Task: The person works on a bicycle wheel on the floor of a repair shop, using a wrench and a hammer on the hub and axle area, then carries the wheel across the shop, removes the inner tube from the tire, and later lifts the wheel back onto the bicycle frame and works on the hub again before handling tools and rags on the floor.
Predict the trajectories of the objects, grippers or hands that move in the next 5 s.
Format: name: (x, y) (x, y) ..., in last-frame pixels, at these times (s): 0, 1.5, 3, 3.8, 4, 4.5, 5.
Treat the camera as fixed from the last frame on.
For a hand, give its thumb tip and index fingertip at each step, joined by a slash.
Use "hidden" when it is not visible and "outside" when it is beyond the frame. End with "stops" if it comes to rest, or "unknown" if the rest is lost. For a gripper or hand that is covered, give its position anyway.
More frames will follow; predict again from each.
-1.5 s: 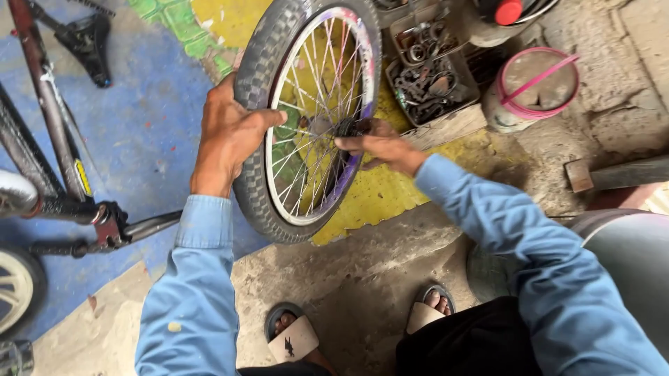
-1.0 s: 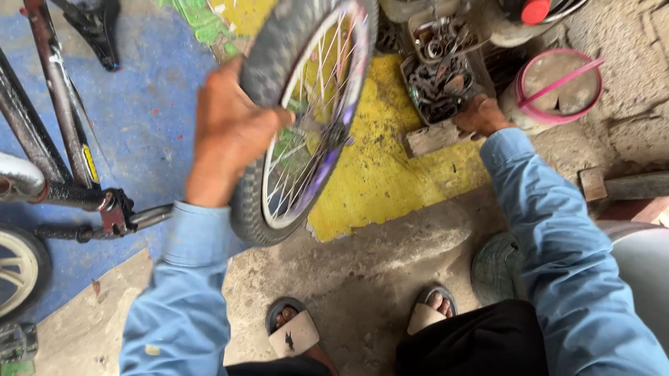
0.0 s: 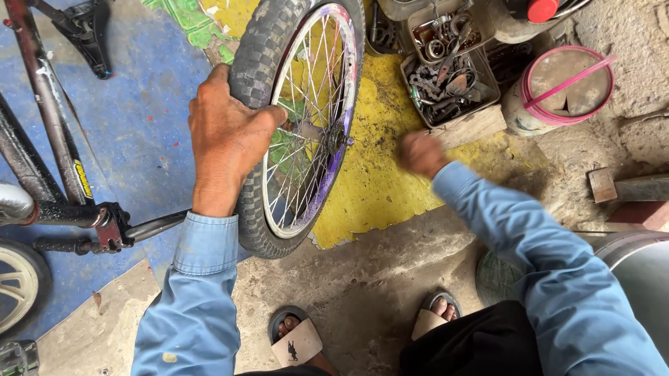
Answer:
left hand: (278, 113)/(252, 92) (293, 118)/(267, 95) (296, 118)/(270, 92) stops
right hand: (402, 155)/(411, 161) (336, 159)/(351, 123) stops

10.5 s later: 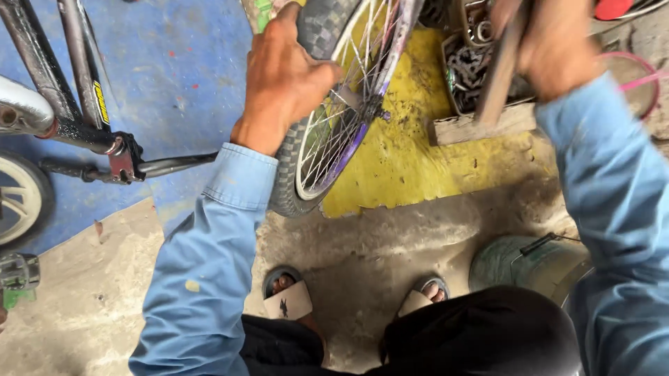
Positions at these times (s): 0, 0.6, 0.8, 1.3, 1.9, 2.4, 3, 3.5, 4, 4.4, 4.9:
bicycle wheel with purple and white rim: (343, 84) (347, 96) stops
claw hammer with wooden handle: hidden (458, 142) (462, 144) (458, 136) (458, 143) (449, 153) (454, 152) (455, 151) (451, 161) (467, 142) (454, 151)
left hand: (330, 73)/(311, 33) (337, 68)/(315, 34) (342, 71)/(325, 33) (338, 71)/(322, 49) (345, 69)/(330, 35) (339, 70)/(324, 56) (348, 72)/(332, 51) (346, 71)/(330, 39) stops

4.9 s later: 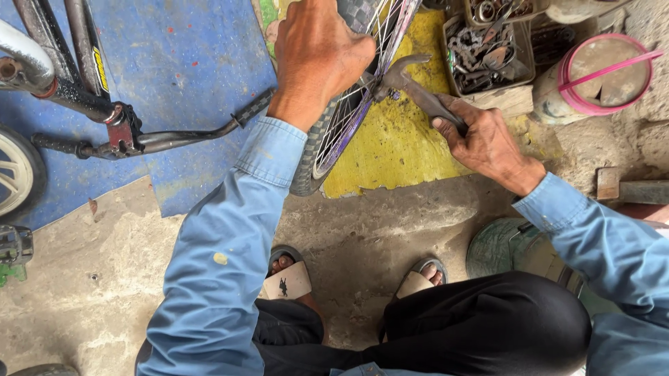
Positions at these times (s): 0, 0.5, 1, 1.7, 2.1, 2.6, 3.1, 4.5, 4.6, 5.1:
claw hammer with wooden handle: (457, 125) (465, 119) (455, 126) (455, 127) (454, 131) (466, 114) (447, 166) (441, 166) stops
right hand: (440, 116)/(442, 94) (446, 109)/(447, 83) (439, 118)/(439, 94) (439, 120)/(439, 96) (436, 125)/(435, 99) (448, 106)/(451, 91) (409, 119)/(416, 107) (386, 83)/(382, 84) (384, 85)/(383, 83) (375, 100)/(392, 73)

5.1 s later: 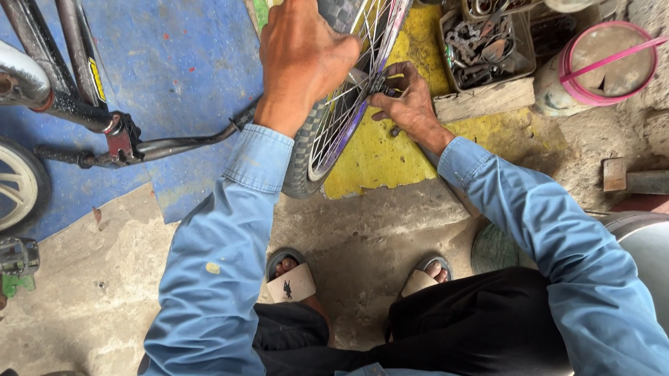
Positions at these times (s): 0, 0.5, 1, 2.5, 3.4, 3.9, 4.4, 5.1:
bicycle wheel with purple and white rim: (344, 69) (345, 69) (345, 69) (340, 69) (289, 66) (281, 65) (277, 65) (274, 63)
left hand: (339, 40)/(320, 10) (344, 42)/(324, 12) (346, 41)/(327, 13) (333, 39)/outside (235, 51)/(222, 6) (225, 50)/(211, 5) (222, 51)/(206, 5) (215, 50)/(193, 2)
right hand: (373, 99)/(389, 71) (370, 105)/(388, 70) (369, 97)/(394, 65) (363, 119)/(390, 70) (375, 150)/(379, 135) (377, 159)/(383, 145) (378, 166)/(384, 152) (381, 169)/(385, 154)

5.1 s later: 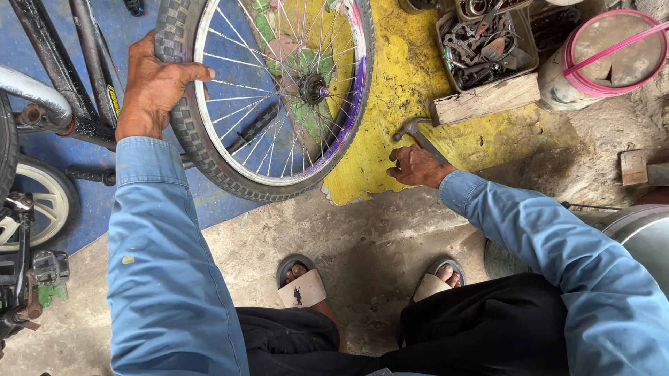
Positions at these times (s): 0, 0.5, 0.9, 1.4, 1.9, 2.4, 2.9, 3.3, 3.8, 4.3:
bicycle wheel with purple and white rim: (272, 77) (279, 75) (303, 74) (323, 73) (318, 73) (317, 72) (312, 72) (311, 72) (292, 71) (282, 71)
left hand: (215, 69)/(194, 27) (231, 63)/(215, 20) (263, 51)/(244, 9) (300, 45)/(271, 2) (288, 46)/(258, 12) (289, 46)/(257, 3) (285, 49)/outside (282, 49)/outside (246, 45)/(228, 5) (229, 49)/(211, 13)

